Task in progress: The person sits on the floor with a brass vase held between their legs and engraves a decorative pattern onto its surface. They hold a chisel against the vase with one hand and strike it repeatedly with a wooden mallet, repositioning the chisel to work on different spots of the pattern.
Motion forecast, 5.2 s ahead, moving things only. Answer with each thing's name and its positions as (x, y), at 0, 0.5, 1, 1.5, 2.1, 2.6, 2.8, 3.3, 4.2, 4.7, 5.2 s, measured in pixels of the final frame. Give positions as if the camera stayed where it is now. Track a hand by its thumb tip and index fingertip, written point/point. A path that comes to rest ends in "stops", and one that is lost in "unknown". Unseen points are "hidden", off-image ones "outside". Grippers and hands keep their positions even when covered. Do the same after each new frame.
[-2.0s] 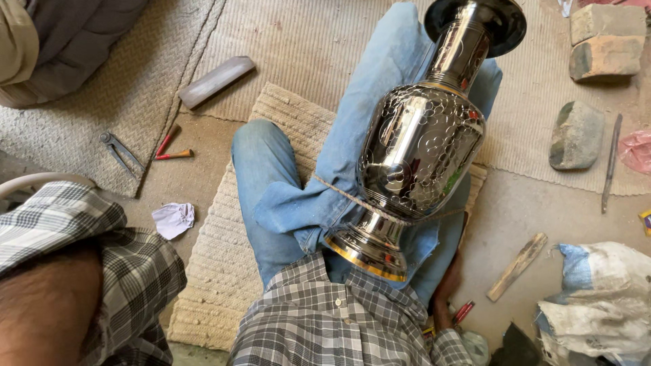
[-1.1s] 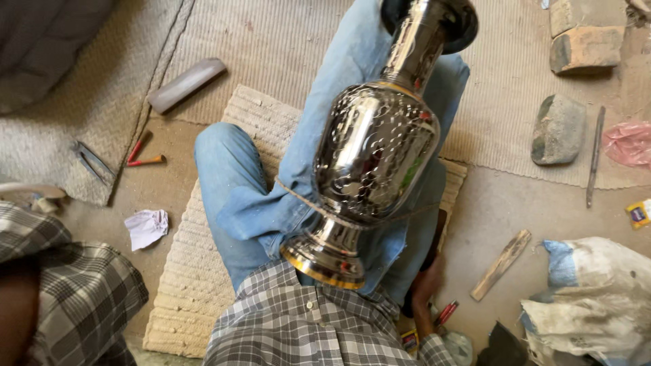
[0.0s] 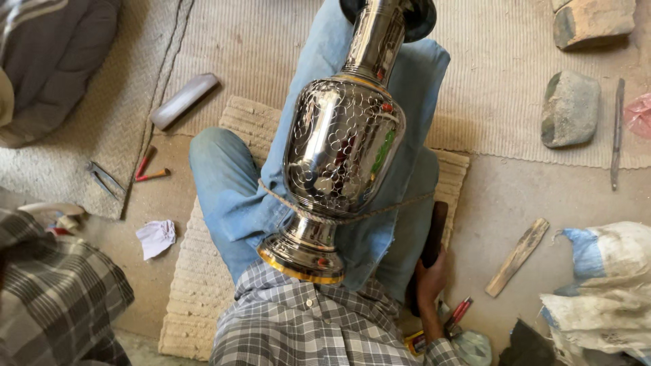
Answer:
dark wooden mallet stick: (430, 250) (429, 247) (481, 243) (469, 263) (494, 279) (518, 326) (497, 335) (540, 318) (475, 185) (422, 108) (413, 131)
metal chisel with red band: hidden hidden hidden (395, 131) (407, 171) (406, 209) (407, 214) (407, 215) (381, 158) (335, 150) (331, 164)
right hand: (419, 252)/(443, 236) (419, 250)/(442, 235) (444, 249)/(480, 235) (408, 258)/(417, 256) (416, 285)/(422, 290) (440, 300)/(448, 301) (456, 319)/(466, 308) (458, 284)/(473, 292) (505, 229)/(531, 165) (515, 144)/(464, 66) (539, 141)/(447, 95)

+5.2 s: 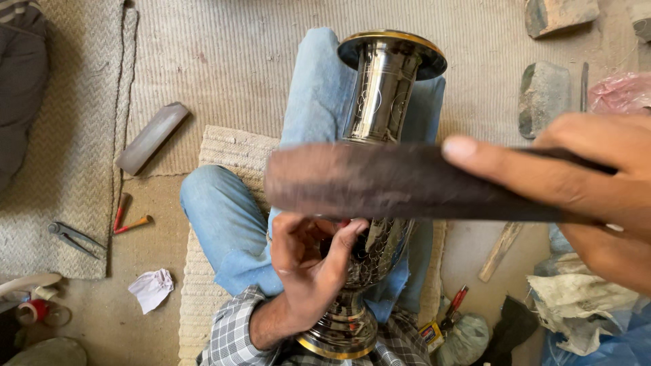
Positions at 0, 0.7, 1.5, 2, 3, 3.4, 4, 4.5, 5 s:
dark wooden mallet stick: (427, 183) (428, 173) (535, 240) (573, 341) (522, 193) (446, 154) (417, 168) (494, 199) (573, 261)
metal chisel with red band: (346, 222) (353, 215) (429, 250) (430, 275) (396, 220) (349, 209) (355, 209) (396, 210) (431, 252)
left hand: (357, 227)/(322, 207) (363, 227)/(347, 201) (409, 257)/(460, 237) (396, 274)/(466, 280) (370, 233)/(406, 194) (364, 224)/(347, 193) (365, 214)/(347, 185) (386, 229)/(408, 185) (403, 255)/(458, 244)
right hand: (551, 188)/(467, 160) (531, 203)/(464, 145) (489, 293)/(507, 260) (510, 314)/(527, 308) (534, 253)/(540, 203) (539, 203)/(489, 150) (516, 187)/(460, 123) (545, 246)/(547, 181) (510, 285)/(559, 258)

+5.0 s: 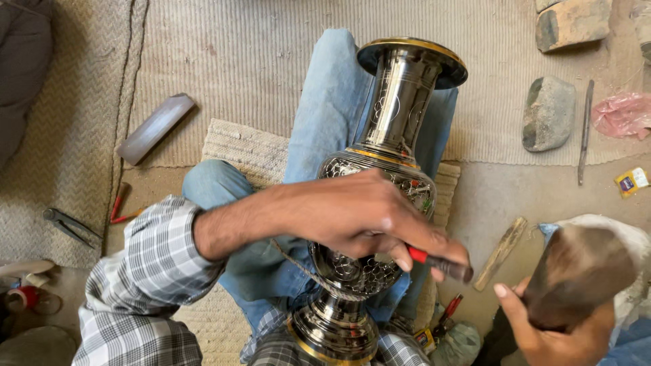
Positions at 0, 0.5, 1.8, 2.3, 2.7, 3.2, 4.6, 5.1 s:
dark wooden mallet stick: (572, 277) (580, 345) (590, 78) (508, 174) (511, 233) (586, 315) (480, 111) (486, 157)
metal chisel with red band: (437, 262) (432, 281) (347, 196) (404, 201) (421, 225) (433, 267) (346, 184) (398, 194)
left hand: (409, 263)/(466, 256) (400, 274)/(466, 287) (372, 213)/(344, 184) (399, 222)/(408, 179) (403, 234)/(444, 205) (409, 266)/(464, 255) (371, 205)/(344, 172) (394, 211)/(397, 171)
right hand: (507, 297)/(558, 273) (510, 308)/(537, 299) (523, 167)/(505, 132) (563, 223)/(555, 142) (542, 272)/(556, 232) (513, 287)/(550, 265) (522, 191)/(519, 140) (554, 220)/(542, 149)

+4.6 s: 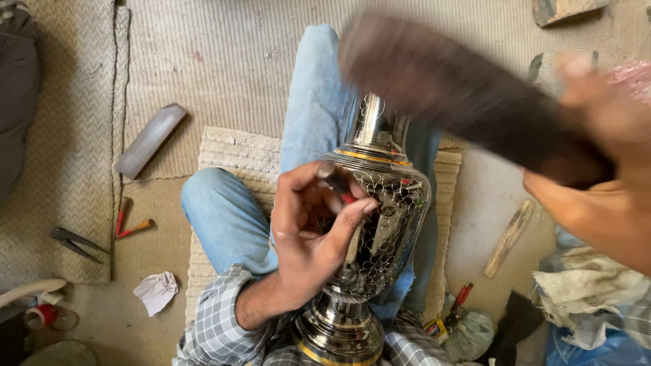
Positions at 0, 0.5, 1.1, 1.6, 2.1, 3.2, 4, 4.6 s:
dark wooden mallet stick: (473, 100) (484, 146) (538, 239) (495, 282) (506, 205) (450, 167) (524, 218) (545, 232)
metal chisel with red band: (339, 187) (392, 194) (434, 225) (433, 259) (377, 191) (374, 205) (443, 220) (409, 234)
left hand: (367, 206)/(336, 175) (389, 211)/(389, 170) (378, 230)/(450, 205) (389, 249)/(463, 252) (386, 211)/(389, 165) (382, 210)/(374, 181) (395, 225)/(464, 202) (394, 244)/(425, 204)
right hand: (522, 179)/(515, 128) (558, 206)/(541, 133) (524, 265)/(543, 239) (504, 286)/(535, 274) (519, 236)/(568, 201) (550, 209)/(516, 142) (534, 259)/(561, 217) (493, 272)/(543, 241)

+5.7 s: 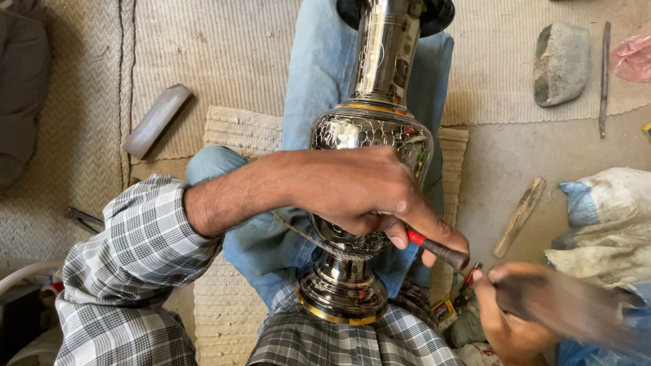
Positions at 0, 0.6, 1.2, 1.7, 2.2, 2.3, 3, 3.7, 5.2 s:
dark wooden mallet stick: (565, 308) (593, 312) (601, 149) (446, 153) (540, 142) outside (551, 318) (587, 313) (575, 180)
metal chisel with red band: (435, 248) (439, 238) (401, 184) (355, 197) (407, 184) (426, 190) (434, 256) (440, 241) (427, 201)
left hand: (399, 239)/(467, 248) (391, 225)/(478, 232) (387, 197)/(415, 161) (368, 197)/(348, 175) (399, 200)/(412, 162) (408, 207)/(440, 167) (387, 238)/(470, 262) (406, 239)/(476, 242) (406, 207)/(432, 175)
right hand: (483, 273)/(513, 268) (516, 276)/(554, 272) (545, 226)/(569, 180) (551, 149)/(467, 116) (601, 190)/(596, 152) (590, 215)/(597, 204) (498, 285)/(529, 274) (517, 271)/(554, 269) (570, 220)/(610, 183)

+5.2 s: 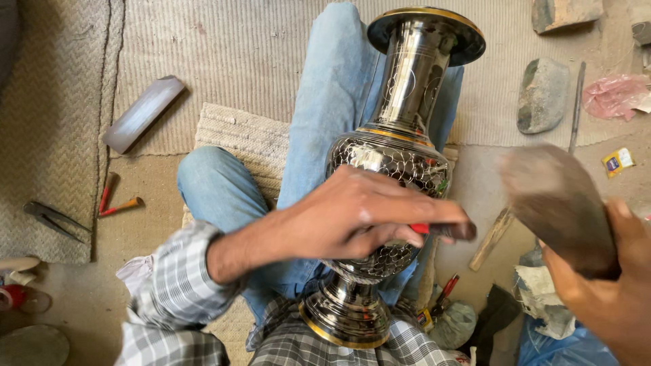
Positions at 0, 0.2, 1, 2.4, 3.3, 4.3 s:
dark wooden mallet stick: (561, 210) (604, 311) (559, 326) (439, 137) (624, 224) (416, 112)
metal chisel with red band: (441, 230) (444, 239) (448, 267) (377, 189) (435, 202) (352, 184)
left hand: (417, 232)/(451, 207) (420, 247)/(470, 226) (412, 268)/(486, 275) (384, 205)/(383, 162) (414, 217)/(454, 181) (371, 198)/(352, 168)
right hand: (553, 246)/(594, 218) (560, 284)/(584, 284) (509, 294)/(519, 302) (527, 164)/(477, 95) (563, 211)/(586, 194) (519, 116)/(436, 54)

